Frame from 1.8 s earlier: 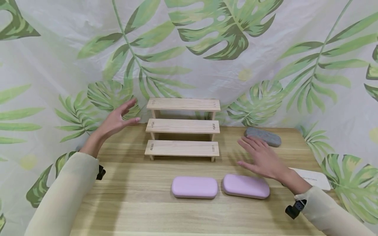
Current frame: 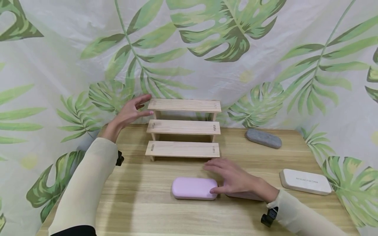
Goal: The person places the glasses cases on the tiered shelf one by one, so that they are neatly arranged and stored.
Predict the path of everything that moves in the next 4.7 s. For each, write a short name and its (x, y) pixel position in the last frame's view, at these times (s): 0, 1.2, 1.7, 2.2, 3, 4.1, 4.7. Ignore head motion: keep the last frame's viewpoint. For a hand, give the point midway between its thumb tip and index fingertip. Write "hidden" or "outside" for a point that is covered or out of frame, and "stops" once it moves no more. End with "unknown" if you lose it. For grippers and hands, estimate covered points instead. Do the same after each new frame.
right hand: (200, 178) (194, 186) (192, 187) (192, 187) (190, 187) (190, 185) (191, 179)

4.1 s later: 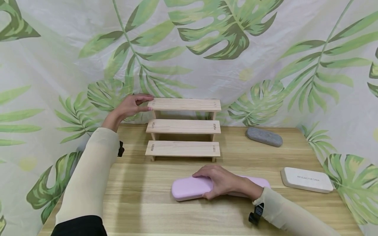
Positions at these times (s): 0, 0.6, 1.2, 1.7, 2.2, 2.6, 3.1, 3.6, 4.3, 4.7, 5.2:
pink glasses case: (194, 187) (193, 182) (194, 167) (195, 155) (194, 143) (193, 136) (191, 130) (188, 128) (184, 127) (180, 126) (173, 126)
right hand: (190, 185) (191, 179) (192, 165) (192, 154) (192, 141) (190, 134) (188, 129) (185, 127) (181, 125) (178, 125) (171, 125)

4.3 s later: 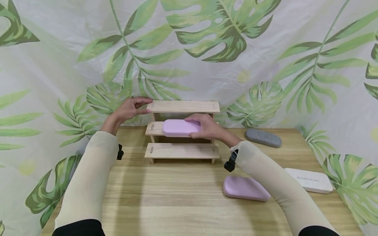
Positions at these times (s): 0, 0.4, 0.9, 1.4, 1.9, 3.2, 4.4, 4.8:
pink glasses case: (183, 128) (179, 128) (172, 128) (168, 127) (165, 127) stops
right hand: (180, 127) (177, 127) (170, 127) (166, 126) (162, 125) (159, 126) (171, 127) (178, 130)

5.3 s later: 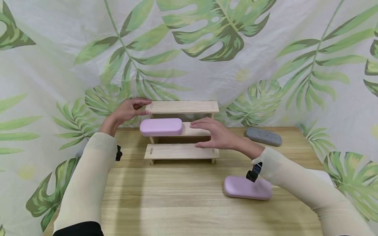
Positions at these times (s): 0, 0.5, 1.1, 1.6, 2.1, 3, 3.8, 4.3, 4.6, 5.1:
right hand: (186, 136) (200, 141) (212, 148) (219, 156) (226, 166) (234, 180) (237, 185) stops

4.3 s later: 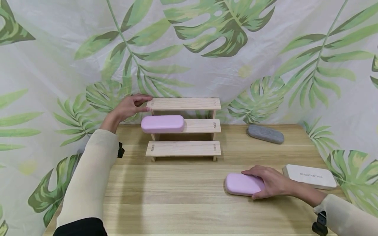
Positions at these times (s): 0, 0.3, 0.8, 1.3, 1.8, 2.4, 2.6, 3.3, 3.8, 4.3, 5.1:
pink glasses case: (249, 185) (248, 185) (248, 185) (248, 185) (244, 179) (240, 167) (239, 162) (235, 148) (232, 138) (228, 132) (222, 126)
right hand: (238, 183) (238, 183) (238, 183) (238, 181) (235, 177) (232, 165) (232, 161) (229, 147) (225, 138) (221, 131) (214, 125)

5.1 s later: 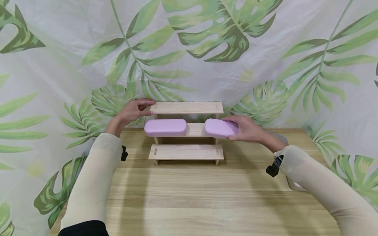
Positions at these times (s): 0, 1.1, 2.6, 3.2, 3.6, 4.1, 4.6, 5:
pink glasses case: (224, 129) (218, 128) (210, 128) stops
right hand: (216, 129) (211, 128) (202, 128) (203, 128) (205, 128) (209, 128) (217, 128) (227, 131)

